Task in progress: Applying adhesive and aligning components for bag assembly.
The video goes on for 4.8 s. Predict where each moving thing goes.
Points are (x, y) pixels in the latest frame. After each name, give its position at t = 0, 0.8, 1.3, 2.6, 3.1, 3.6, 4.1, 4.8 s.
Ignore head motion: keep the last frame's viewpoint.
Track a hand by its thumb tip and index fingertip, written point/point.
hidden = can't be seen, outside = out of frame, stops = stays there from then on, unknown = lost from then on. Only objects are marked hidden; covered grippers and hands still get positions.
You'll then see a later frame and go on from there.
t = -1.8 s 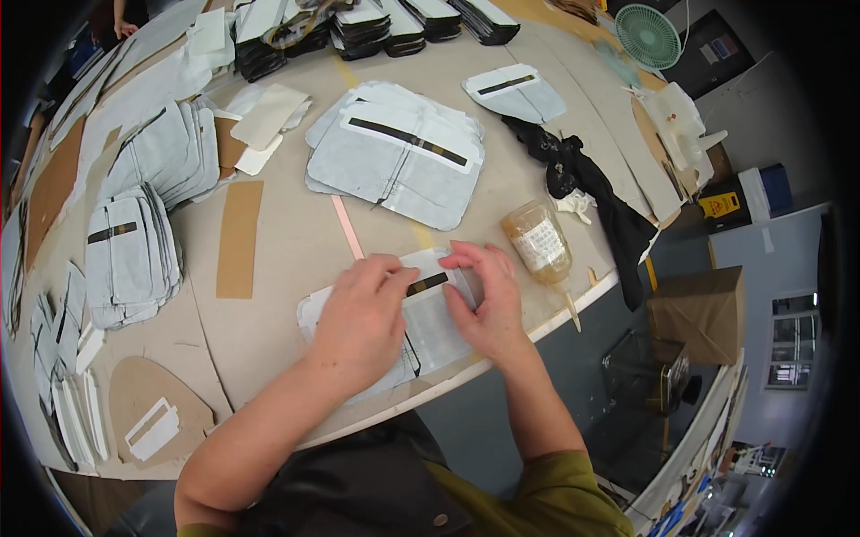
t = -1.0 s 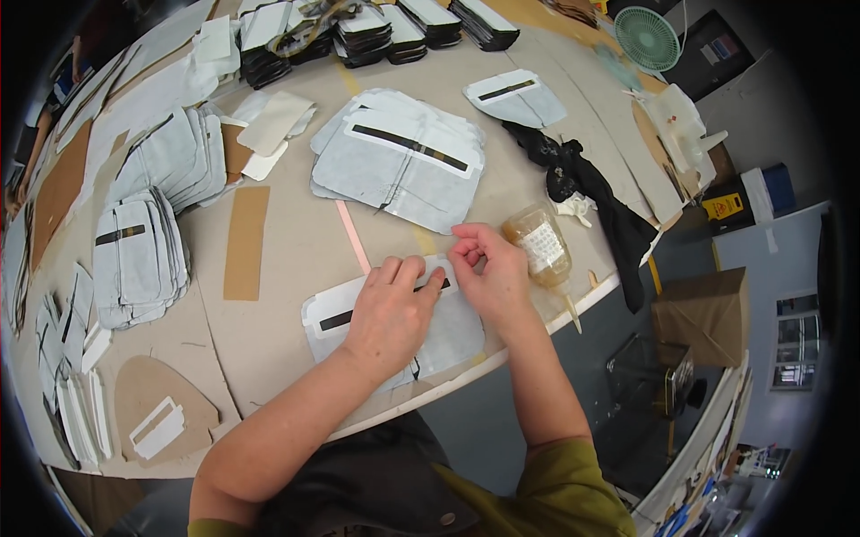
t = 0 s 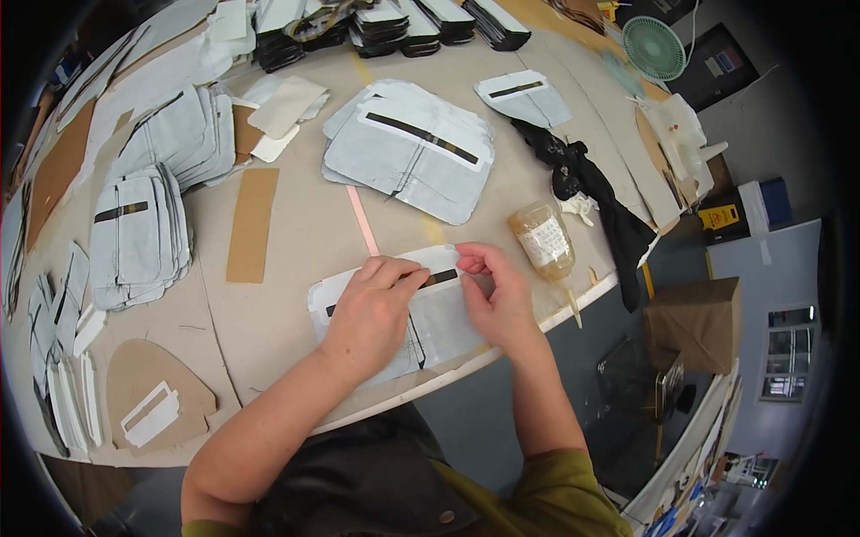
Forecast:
gray fabric panel with white slot frame: (403, 313) (405, 316) (405, 312) (401, 333) stops
left hand: (403, 297)/(425, 272) (428, 343)/(434, 294) (429, 345)/(433, 289) (405, 380)/(416, 334) (410, 382)/(412, 331) (380, 377)/(385, 331) (364, 377)/(372, 338) (391, 364)/(379, 307)
right hand: (464, 280)/(463, 248) (442, 268)/(439, 247) (437, 259)/(435, 242) (434, 311)/(436, 263) (434, 312)/(439, 264) (437, 313)/(442, 264) (443, 304)/(447, 263) (441, 279)/(444, 258)

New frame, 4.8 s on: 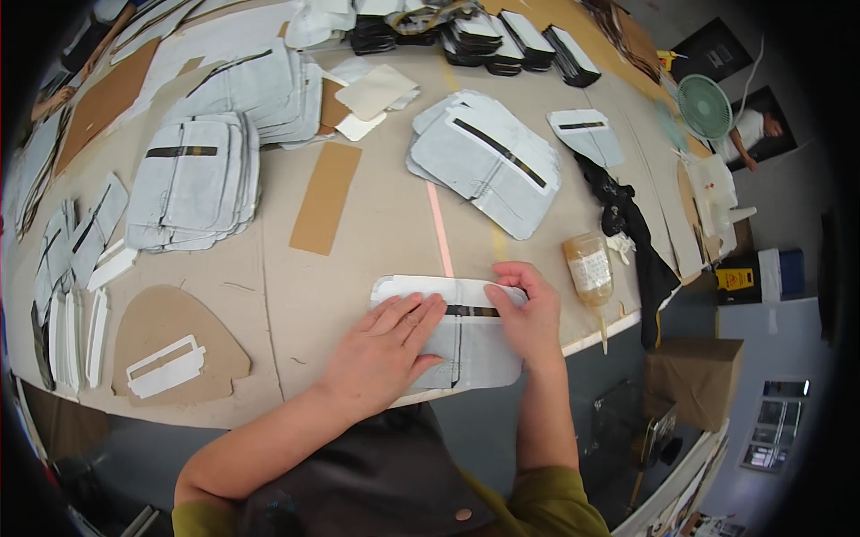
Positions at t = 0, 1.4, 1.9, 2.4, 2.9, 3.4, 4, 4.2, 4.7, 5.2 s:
gray fabric panel with white slot frame: (450, 333) (492, 163) stops
gray fabric panel with dark slot: (180, 176) (258, 236) (411, 297) (467, 301) (454, 307) (454, 309) (461, 309) stops
left hand: (433, 361)/(436, 304) (331, 243)/(319, 190) (388, 322)/(395, 282) (425, 355)/(429, 302) (419, 356)/(424, 299) (377, 310)/(397, 268) (376, 321)/(403, 286) (386, 322)/(414, 292) (440, 340)/(444, 288) (437, 345)/(446, 289)
right hand: (492, 289)/(498, 270) (441, 263)/(446, 221) (471, 278)/(481, 234) (520, 276)/(534, 241) (490, 288)/(493, 248) (500, 284)/(512, 246) (514, 271)/(527, 241) (511, 269)/(521, 242) (513, 268)/(522, 244) (465, 292)/(466, 262)

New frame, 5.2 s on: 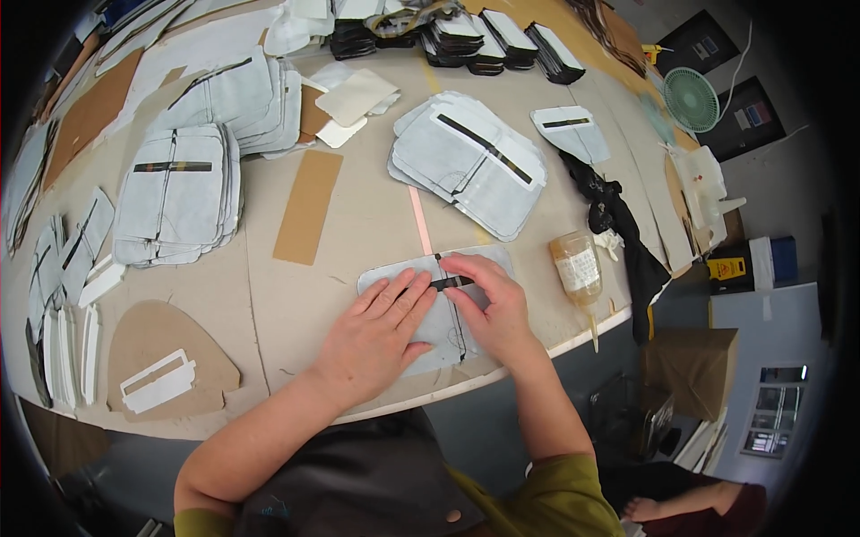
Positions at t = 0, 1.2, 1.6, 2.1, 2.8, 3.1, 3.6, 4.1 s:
gray fabric panel with dark slot: (441, 306) (437, 309) (414, 305) stops
glue squeeze bottle: (576, 268) (576, 268) (583, 261) (586, 130) (66, 321) (61, 346) (58, 361) (59, 357)
left hand: (423, 347)/(429, 290) (405, 357)/(382, 284) (334, 378)/(330, 362) (141, 404)/(131, 402) (162, 404)/(149, 403) stops
right hand: (448, 292)/(447, 262) (482, 296)/(502, 243) (583, 266)/(596, 237) (611, 164)/(579, 100) (80, 310)/(90, 275) (79, 343)/(80, 298) (77, 357)/(74, 316) (79, 356)/(77, 313)

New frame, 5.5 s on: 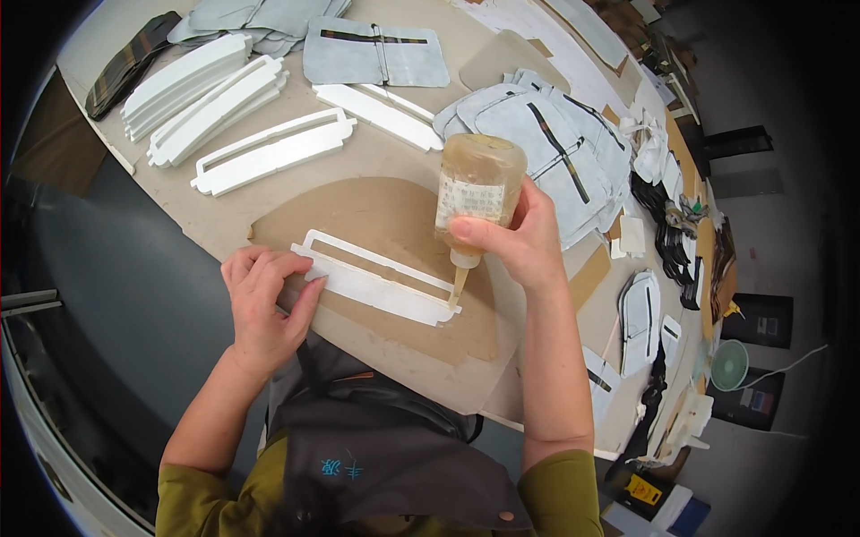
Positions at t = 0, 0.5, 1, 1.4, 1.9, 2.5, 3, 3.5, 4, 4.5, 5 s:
glue squeeze bottle: (477, 195) (625, 169) (403, 160) (398, 149) (404, 135) (478, 167) (548, 208) (567, 244) (462, 163) (396, 161) (416, 170)
left hand: (311, 279)/(307, 267) (321, 285)/(320, 280) (330, 283)/(327, 281) (330, 285)/(325, 283) (328, 286)/(325, 283) (320, 285)/(318, 282) (311, 283)/(309, 281) (308, 280)/(308, 266) (296, 277)/(315, 245) stops
right hand: (455, 226)/(468, 171) (650, 186)/(600, 130) (342, 218)/(384, 129) (347, 185)/(385, 133) (354, 178)/(385, 129) (429, 207)/(456, 157) (505, 234)/(525, 194) (581, 242)/(559, 223) (428, 196)/(459, 139) (347, 202)/(387, 149) (368, 215)/(403, 156)

